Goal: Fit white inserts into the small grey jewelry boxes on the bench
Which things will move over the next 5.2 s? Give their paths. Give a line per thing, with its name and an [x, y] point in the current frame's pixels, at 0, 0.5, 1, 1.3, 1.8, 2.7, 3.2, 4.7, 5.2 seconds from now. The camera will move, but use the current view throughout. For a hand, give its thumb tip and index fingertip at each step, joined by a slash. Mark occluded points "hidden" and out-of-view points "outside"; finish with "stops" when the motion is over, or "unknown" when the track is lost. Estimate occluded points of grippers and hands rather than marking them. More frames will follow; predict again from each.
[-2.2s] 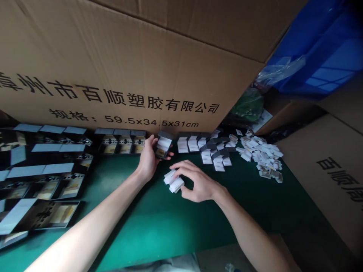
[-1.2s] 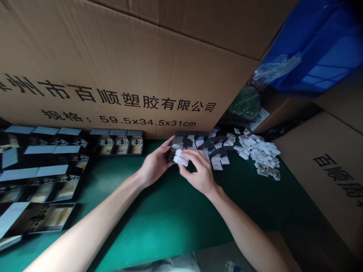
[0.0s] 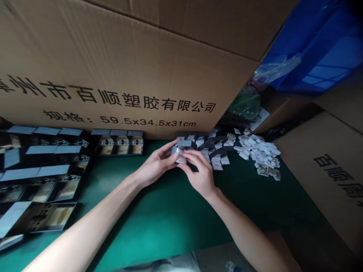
grey jewelry box with white lining: [179, 153] [180, 150] [179, 149] [178, 148] [184, 152] [187, 155] [180, 149] stops
left hand: [179, 154]/[181, 140] [174, 147]/[178, 140] [174, 149]/[176, 140] [176, 152]/[177, 137] [184, 161]/[184, 141] [185, 163]/[186, 144] [180, 152]/[184, 146] [182, 162]/[180, 140] [179, 152]/[179, 138]
right hand: [181, 164]/[180, 154] [187, 163]/[181, 151] [185, 161]/[181, 156] [185, 160]/[182, 154] [188, 155]/[188, 153] [187, 157]/[186, 149] [187, 155]/[187, 153] [184, 164]/[178, 160] [184, 163]/[178, 159]

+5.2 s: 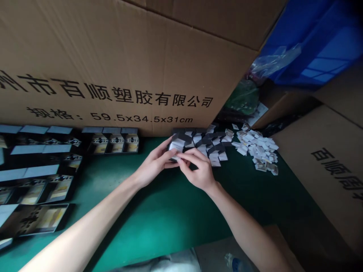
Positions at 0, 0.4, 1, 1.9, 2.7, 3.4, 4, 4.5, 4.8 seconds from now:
grey jewelry box with white lining: [176, 147] [171, 145] [165, 145] [166, 146] [170, 143] [166, 144] [162, 143] [165, 147] [162, 145]
stack of white inserts: [176, 150] [170, 149] [165, 150] [166, 150] [170, 148] [167, 147] [164, 146] [165, 152] [162, 151]
left hand: [175, 149]/[175, 135] [171, 147]/[171, 143] [174, 146]/[173, 145] [171, 142]/[171, 144] [172, 146]/[170, 142] [174, 147]/[172, 144] [174, 148]/[169, 145] [173, 145]/[171, 147] [169, 142]/[170, 144]
right hand: [180, 161]/[173, 156] [190, 154]/[184, 150] [185, 160]/[177, 157] [184, 159]/[176, 158] [186, 156]/[180, 155] [186, 156]/[180, 154] [190, 156]/[182, 155] [246, 136]/[241, 130] [236, 145]/[233, 142]

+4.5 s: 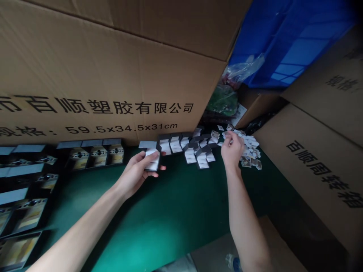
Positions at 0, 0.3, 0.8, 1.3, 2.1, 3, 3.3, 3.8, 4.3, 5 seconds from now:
grey jewelry box with white lining: [151, 156] [147, 155] [146, 156] [154, 154] [161, 158] [165, 163] [166, 163] [166, 166] [160, 168] [162, 170]
stack of white inserts: [152, 161] [149, 160] [147, 161] [153, 158] [160, 163] [166, 168] [167, 169] [166, 172] [159, 172] [161, 177]
single white insert: hidden hidden [222, 145] [222, 134] [176, 155] [165, 157] [166, 157] [166, 158] [163, 157] [164, 161]
left hand: [159, 153]/[158, 156] [155, 151]/[156, 153] [150, 148]/[156, 151] [145, 149]/[159, 147] [158, 156]/[165, 155] [162, 160]/[167, 152] [163, 161]/[167, 154] [164, 163]/[165, 156] [164, 159]/[163, 161] [165, 161]/[163, 165]
right hand: [230, 137]/[225, 132] [223, 146]/[220, 144] [222, 147]/[223, 141] [217, 137]/[223, 128] [180, 157]/[174, 152] [174, 162]/[167, 158] [177, 160]/[167, 154] [177, 162]/[167, 155] [177, 165]/[165, 158] [178, 164]/[173, 154]

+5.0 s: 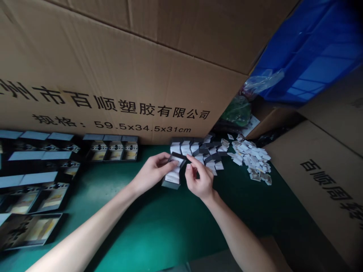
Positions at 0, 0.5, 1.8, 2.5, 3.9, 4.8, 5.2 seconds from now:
grey jewelry box with white lining: [174, 171] [170, 167] [179, 162] [190, 158] stops
left hand: [178, 162]/[175, 166] [171, 158]/[168, 161] [177, 162]/[174, 157] [176, 163]/[175, 164] [181, 182]/[188, 174] stops
right hand: [190, 167]/[187, 156] [172, 181]/[172, 178] [175, 178]/[168, 173] [186, 172]/[180, 166] [189, 163]/[184, 157] stops

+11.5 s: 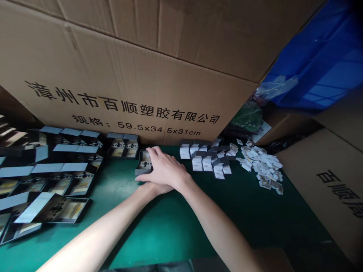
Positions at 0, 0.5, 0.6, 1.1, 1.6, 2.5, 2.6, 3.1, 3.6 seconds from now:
grey jewelry box with yellow interior: [145, 162] [144, 159] [145, 152] [167, 142] [173, 150] [166, 156] [166, 156] [162, 158] [160, 155]
right hand: [135, 180]/[144, 150] [136, 176]/[141, 141] [136, 170]/[143, 130] [161, 162]/[162, 119] [169, 168]/[165, 129] [164, 176]/[157, 133] [162, 178]/[156, 134] [158, 180]/[151, 134] [152, 178]/[152, 133]

